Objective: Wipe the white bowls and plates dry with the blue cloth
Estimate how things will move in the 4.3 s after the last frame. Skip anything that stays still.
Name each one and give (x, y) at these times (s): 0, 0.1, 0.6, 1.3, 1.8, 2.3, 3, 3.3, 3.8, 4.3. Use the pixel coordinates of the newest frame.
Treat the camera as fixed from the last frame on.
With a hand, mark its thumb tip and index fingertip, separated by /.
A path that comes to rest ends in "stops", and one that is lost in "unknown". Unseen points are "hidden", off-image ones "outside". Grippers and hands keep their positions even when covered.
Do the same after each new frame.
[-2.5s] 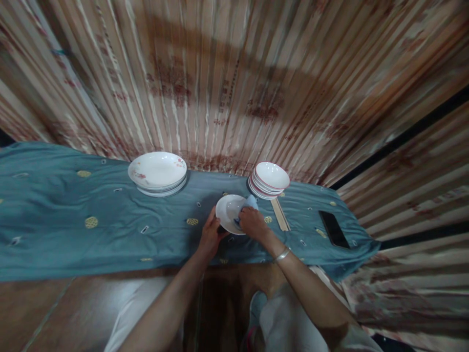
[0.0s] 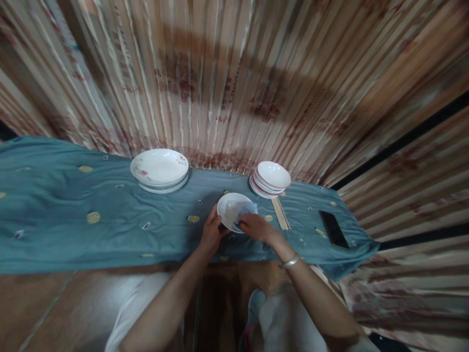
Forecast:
light blue cloth: (246, 212) (244, 215) (226, 225) (237, 197) (241, 204) (249, 215) (233, 226) (219, 221) (241, 224) (265, 219)
left hand: (224, 214)/(220, 203) (224, 214)/(220, 204) (219, 210)/(220, 203) (220, 209)/(220, 203) (221, 211)/(220, 203) (219, 209)/(221, 202) (217, 209)/(221, 204) (215, 209)/(220, 204) (221, 210)/(219, 203) (248, 236)/(248, 226)
right hand: (241, 224)/(237, 227) (240, 225)/(234, 228) (230, 223)/(219, 218) (226, 203)/(220, 198) (244, 202)/(240, 200) (253, 218)/(247, 211) (233, 226)/(225, 219) (224, 221)/(217, 215) (244, 230)/(237, 221) (274, 221)/(270, 214)

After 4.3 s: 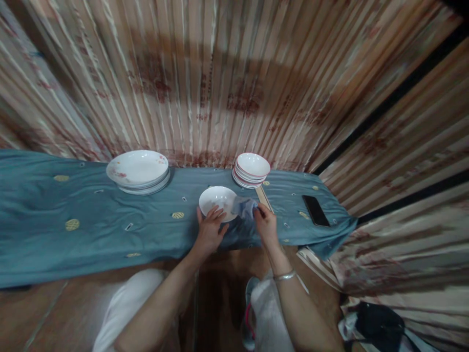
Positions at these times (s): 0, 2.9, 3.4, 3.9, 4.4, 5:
white bowl with red flowers: (218, 203) (214, 207) (215, 207) (212, 205) (201, 201) (207, 202)
light blue cloth: (245, 207) hidden (231, 204) (227, 208) (215, 205) (204, 192)
left hand: (230, 225)/(229, 216) (198, 202)/(205, 197) (200, 205)/(205, 199) (197, 200)/(206, 192) (188, 201)/(199, 193) (190, 203)/(200, 195)

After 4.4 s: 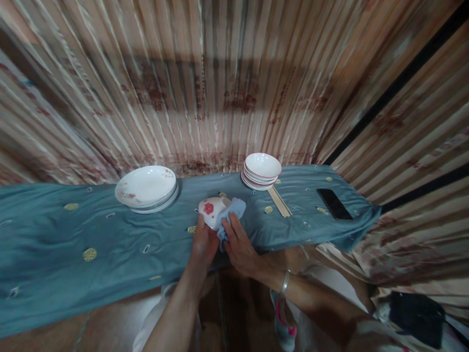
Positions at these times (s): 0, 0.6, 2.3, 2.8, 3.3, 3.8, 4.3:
white bowl with red flowers: (216, 212) (222, 212) (231, 217) (225, 218) (219, 212) stops
light blue cloth: (232, 215) (218, 202) hidden (242, 206) (242, 213) (235, 219) (226, 209)
left hand: (203, 214)/(213, 204) (205, 216)/(214, 206) (217, 213)/(224, 212) (205, 212)/(209, 204) (200, 211)/(204, 203) (201, 211)/(205, 202) (205, 212)/(211, 203)
right hand: (227, 241)/(223, 218) (212, 226)/(205, 210) unknown

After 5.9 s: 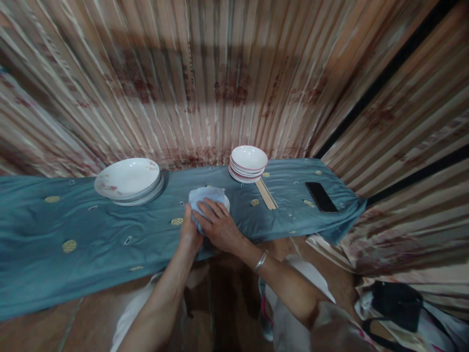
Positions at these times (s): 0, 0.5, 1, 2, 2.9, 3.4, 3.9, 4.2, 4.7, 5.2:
white bowl with red flowers: (209, 209) (214, 211) (216, 207) (211, 209) (211, 204) (213, 202) (215, 202) (216, 201) (214, 203) (212, 204)
light blue cloth: (206, 201) (204, 198) (227, 195) (227, 212) (222, 198) (221, 196) (224, 197) (228, 198) (230, 207) (226, 209)
left hand: (189, 206)/(200, 198) (196, 201)/(205, 199) (204, 200)/(211, 202) (191, 202)/(197, 196) (194, 199)/(204, 194) (200, 195)/(208, 196) (203, 194)/(210, 199) (203, 194)/(210, 198) (198, 197)/(205, 196) (194, 199)/(201, 193)
right hand: (202, 226)/(192, 214) (202, 203)/(198, 192) (225, 192)/(218, 188) (228, 215)/(227, 200) (226, 220)/(216, 204) (224, 212)/(217, 196) (229, 200)/(222, 187) (233, 198)/(226, 187) (234, 203)/(230, 193) (226, 220)/(230, 202)

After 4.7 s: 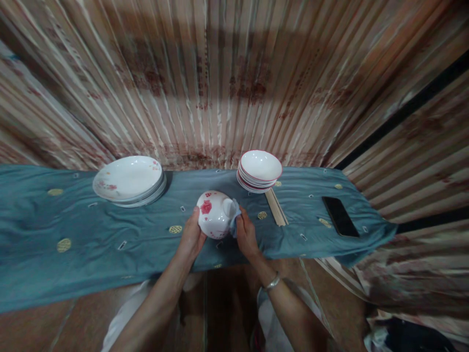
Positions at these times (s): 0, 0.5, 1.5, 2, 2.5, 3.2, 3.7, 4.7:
white bowl with red flowers: (217, 214) (214, 214) (217, 207) (216, 213) (220, 215) (224, 222) (224, 223) (219, 217)
light blue cloth: (234, 220) (230, 221) (220, 211) (208, 204) (225, 194) (243, 210) (242, 221) (225, 221)
right hand: (239, 216)/(236, 203) (228, 234)/(235, 213) (207, 237)/(197, 224) (206, 210)/(199, 199) (226, 194)/(216, 190) (244, 210)/(237, 205) (244, 225)/(244, 213) (221, 248)/(213, 227)

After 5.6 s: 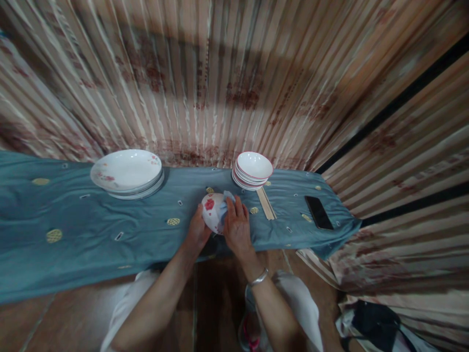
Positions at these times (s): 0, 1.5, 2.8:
white bowl with red flowers: (217, 212) (218, 214) (227, 212)
light blue cloth: (226, 207) (230, 207) (237, 232)
left hand: (202, 204)/(213, 199) (203, 204)/(214, 200) (213, 204)/(221, 201)
right hand: (228, 215)/(226, 198) (235, 215)/(232, 198) (231, 233)/(243, 215)

